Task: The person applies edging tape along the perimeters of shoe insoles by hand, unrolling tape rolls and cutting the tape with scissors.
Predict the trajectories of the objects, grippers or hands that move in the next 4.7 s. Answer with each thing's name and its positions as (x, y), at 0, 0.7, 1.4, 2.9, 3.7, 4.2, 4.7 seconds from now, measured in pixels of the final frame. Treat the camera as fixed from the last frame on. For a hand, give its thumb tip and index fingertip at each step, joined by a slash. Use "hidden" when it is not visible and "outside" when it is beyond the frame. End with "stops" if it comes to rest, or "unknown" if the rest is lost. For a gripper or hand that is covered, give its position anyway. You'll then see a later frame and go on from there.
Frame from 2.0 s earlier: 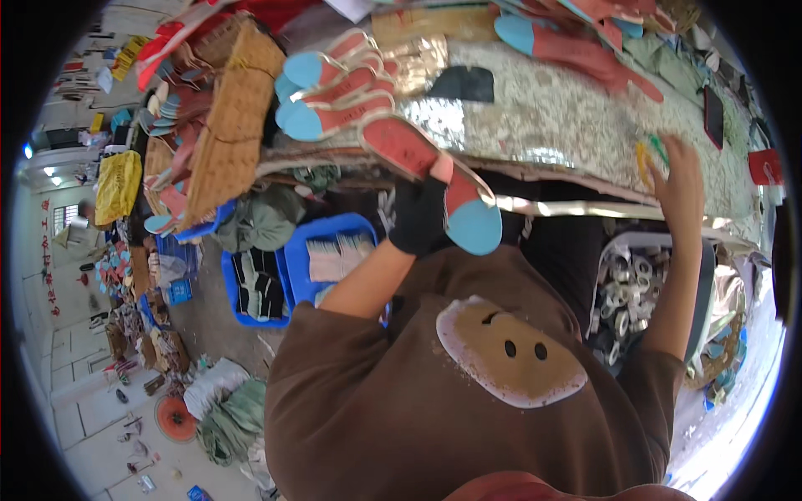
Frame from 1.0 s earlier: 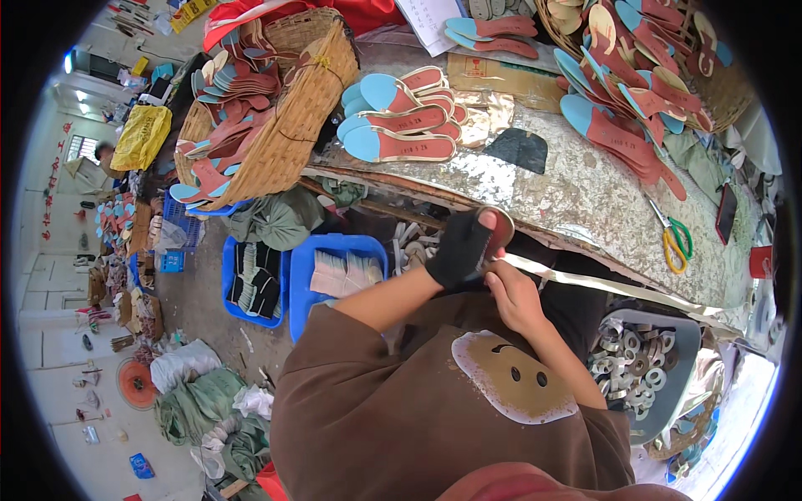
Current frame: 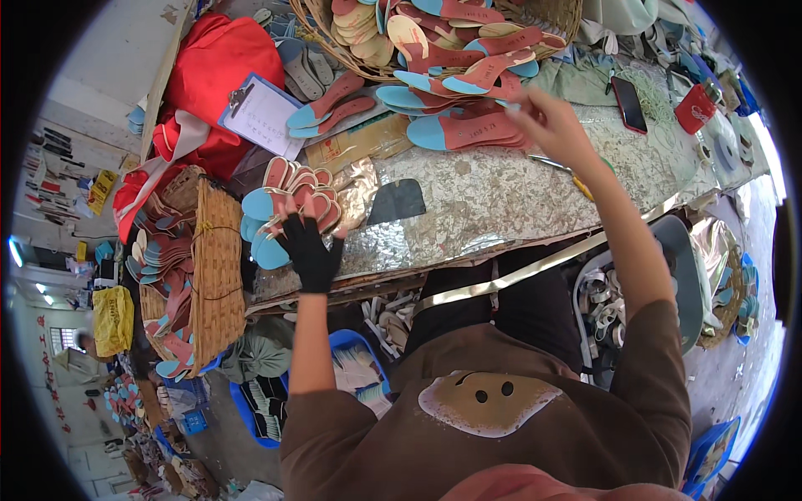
red and blue insole: (466, 130) (498, 131) (447, 213) (447, 213) (455, 219) (452, 221) (446, 222)
gold edging tape strip: (501, 283) (498, 280) (485, 298) (540, 312) (514, 227) (520, 236) (443, 208)
left hand: (344, 229)/(309, 200) (439, 304)/(432, 286) (402, 339)/(397, 331) (419, 200)/(416, 193) (427, 215)/(414, 183) (429, 211)/(426, 199) (430, 210)/(433, 207)
right hand: (512, 116)/(513, 106) (516, 153)/(492, 98) (558, 265)/(567, 258) (465, 283)/(470, 298) (438, 203)/(432, 197) (445, 195)/(450, 188) (454, 209)/(462, 202)

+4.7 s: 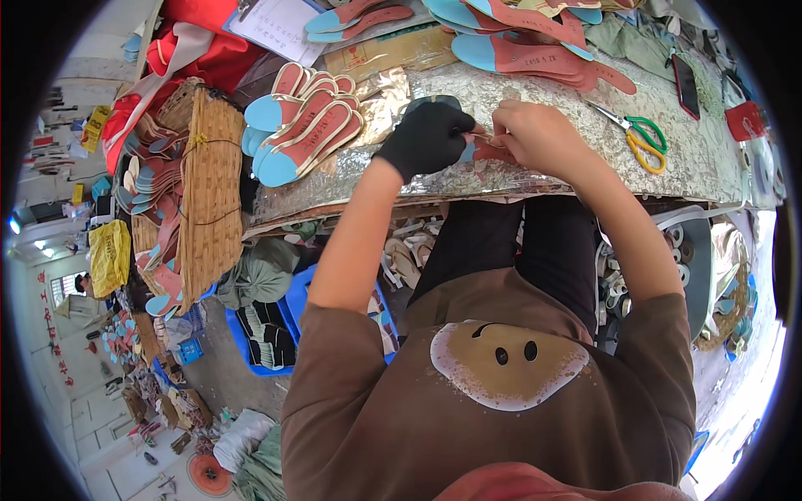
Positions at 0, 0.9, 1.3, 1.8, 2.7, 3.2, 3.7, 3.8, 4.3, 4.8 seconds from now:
red and blue insole: (486, 150) (511, 155) (517, 160) (472, 242) (463, 262) (482, 254) (474, 243) (482, 249) (480, 233) (329, 292)
gold edging tape strip: (484, 135) (515, 148) (529, 154) (540, 221) (467, 210) (503, 241) (529, 230) (529, 229) (545, 254) (529, 283)
left hand: (469, 135)/(472, 131) (501, 151)/(504, 148) (529, 162)/(519, 154) (504, 250)/(486, 230) (472, 221)/(481, 218) (499, 238)/(496, 224) (512, 228)/(502, 214) (524, 231)/(512, 216) (499, 259)/(510, 251) (300, 282)/(343, 274)
right hand: (497, 138)/(506, 132) (538, 151)/(537, 143) (547, 155)/(555, 147) (572, 215)/(588, 226) (488, 240)/(492, 233) (515, 248)/(527, 246) (538, 241)/(541, 236) (533, 236)/(541, 234) (544, 239)/(537, 236) (642, 143)/(645, 128)

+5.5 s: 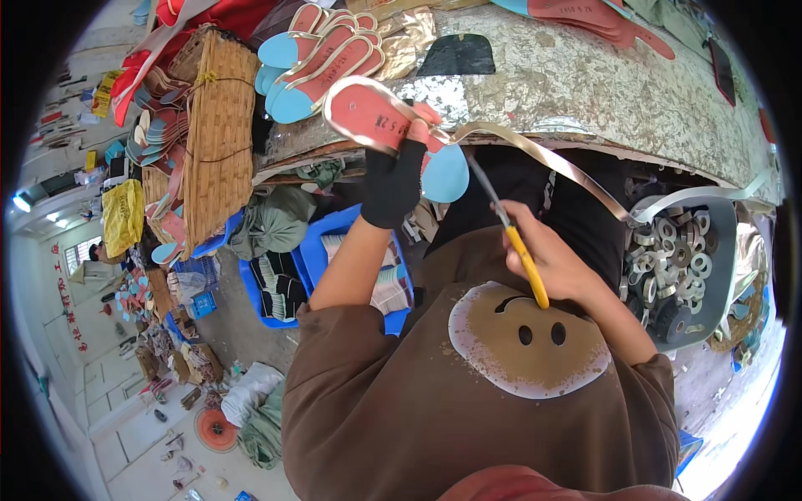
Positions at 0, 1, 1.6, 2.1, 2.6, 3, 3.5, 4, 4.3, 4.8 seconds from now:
green and yellow scissors: (511, 232) (632, 91) stops
red and blue insole: (401, 135) (452, 184) (451, 203) (310, 94) stops
red and blue insole: hidden hidden outside outside outside outside (484, 42) (480, 95) stops
red and blue insole: hidden hidden hidden outside outside (534, 0) (490, 11) stops
gold edging tape strip: (545, 157) (568, 166) (568, 166) (600, 163) (582, 163) (570, 167) (564, 172) (475, 214) (515, 200) (614, 197)
left hand: (419, 123)/(425, 122) (466, 179)/(470, 172) (394, 165)/(456, 167) (357, 67)/(326, 58) (503, 199)/(497, 181) (492, 205)/(483, 172) (489, 209)/(481, 190) (411, 210)/(413, 208) (329, 201)/(332, 200) (587, 226)/(586, 193)
right hand: (499, 267)/(495, 211) (588, 145)/(595, 128) (486, 227)/(497, 230) (603, 146)/(608, 154) outside (567, 13)/outside (509, 95)/(508, 74) (501, 226)/(508, 205) (620, 213)/(632, 211) (626, 183)/(630, 188)

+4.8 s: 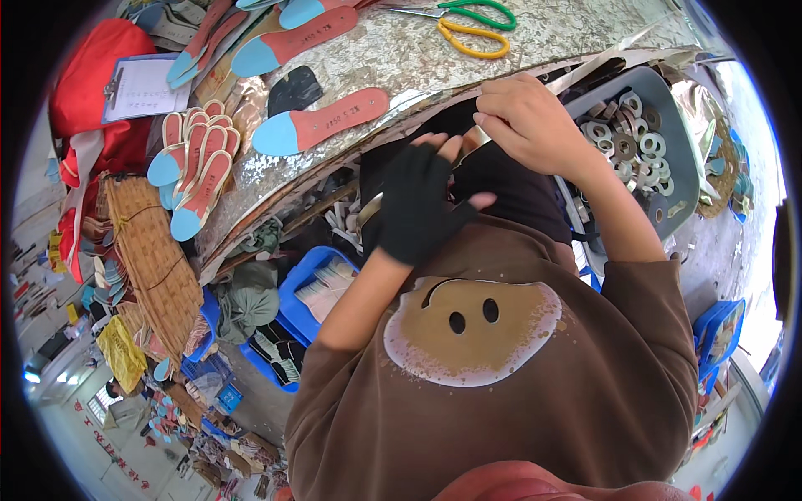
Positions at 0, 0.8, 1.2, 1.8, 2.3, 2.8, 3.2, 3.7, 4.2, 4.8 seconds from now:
red and blue insole: (321, 123) (321, 123) (321, 123) (321, 123) (321, 123) (321, 123) (321, 123) (304, 115) (362, 95) (352, 98)
gold edging tape strip: (469, 143) (463, 172) (488, 183) (465, 142) (415, 156) (505, 151) (374, 210) (359, 173) (392, 119) (395, 132)
long white-backed tape tail: (601, 63) (547, 59) (560, 55) (690, 161) (652, 110) stops
left hand: (474, 182)/(452, 153) (463, 190)/(466, 187) (461, 199)/(461, 194) (396, 184)/(392, 180) (399, 194)/(390, 157) (321, 266)/(319, 264) (310, 241)/(311, 225) (288, 121)/(279, 113) (322, 106)/(298, 82) (314, 95)/(308, 88)
right hand: (486, 118)/(498, 119) (465, 189)/(483, 165) (534, 152)/(539, 148) (701, 286)/(698, 297) (441, 165)/(428, 145) (619, 83)/(605, 86) (436, 174)/(411, 135) (328, 138)/(337, 149) (324, 82)/(320, 74) (323, 84)/(312, 74)

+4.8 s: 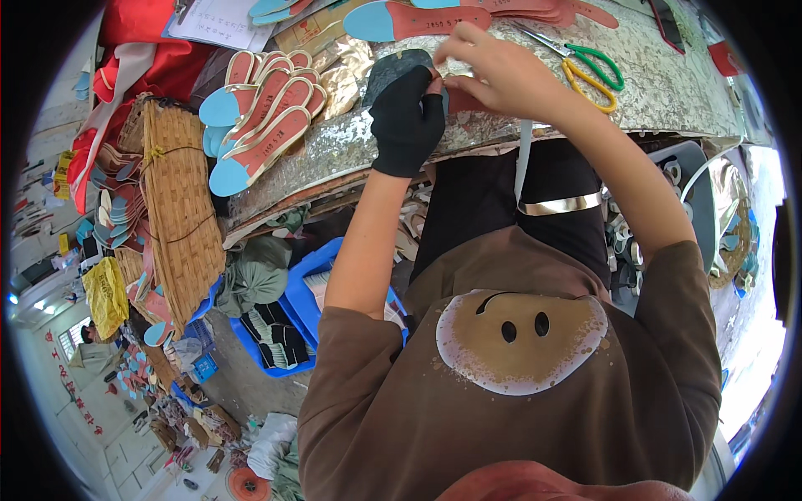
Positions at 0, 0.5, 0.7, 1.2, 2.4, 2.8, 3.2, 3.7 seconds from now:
red and blue insole: (466, 100) (471, 103) (470, 100) (474, 101) (465, 196) (427, 226) (436, 218) (455, 226)
gold edging tape strip: (524, 153) (525, 144) (526, 159) (532, 167) (545, 175) (477, 190) (451, 181) (470, 208)
left hand: (439, 83)/(436, 73) (441, 85)/(440, 81) (460, 86)/(465, 79) (462, 90)/(469, 84) (518, 198)/(502, 182) (420, 213)/(419, 196) (433, 186)/(443, 159) (435, 175)/(446, 176)
right hand: (455, 76)/(447, 61) (478, 89)/(482, 81) (478, 81)/(486, 73) (495, 87)/(506, 79) (576, 166)/(598, 178) (517, 200)/(517, 189) (459, 207)/(472, 198) (484, 220)/(501, 213)

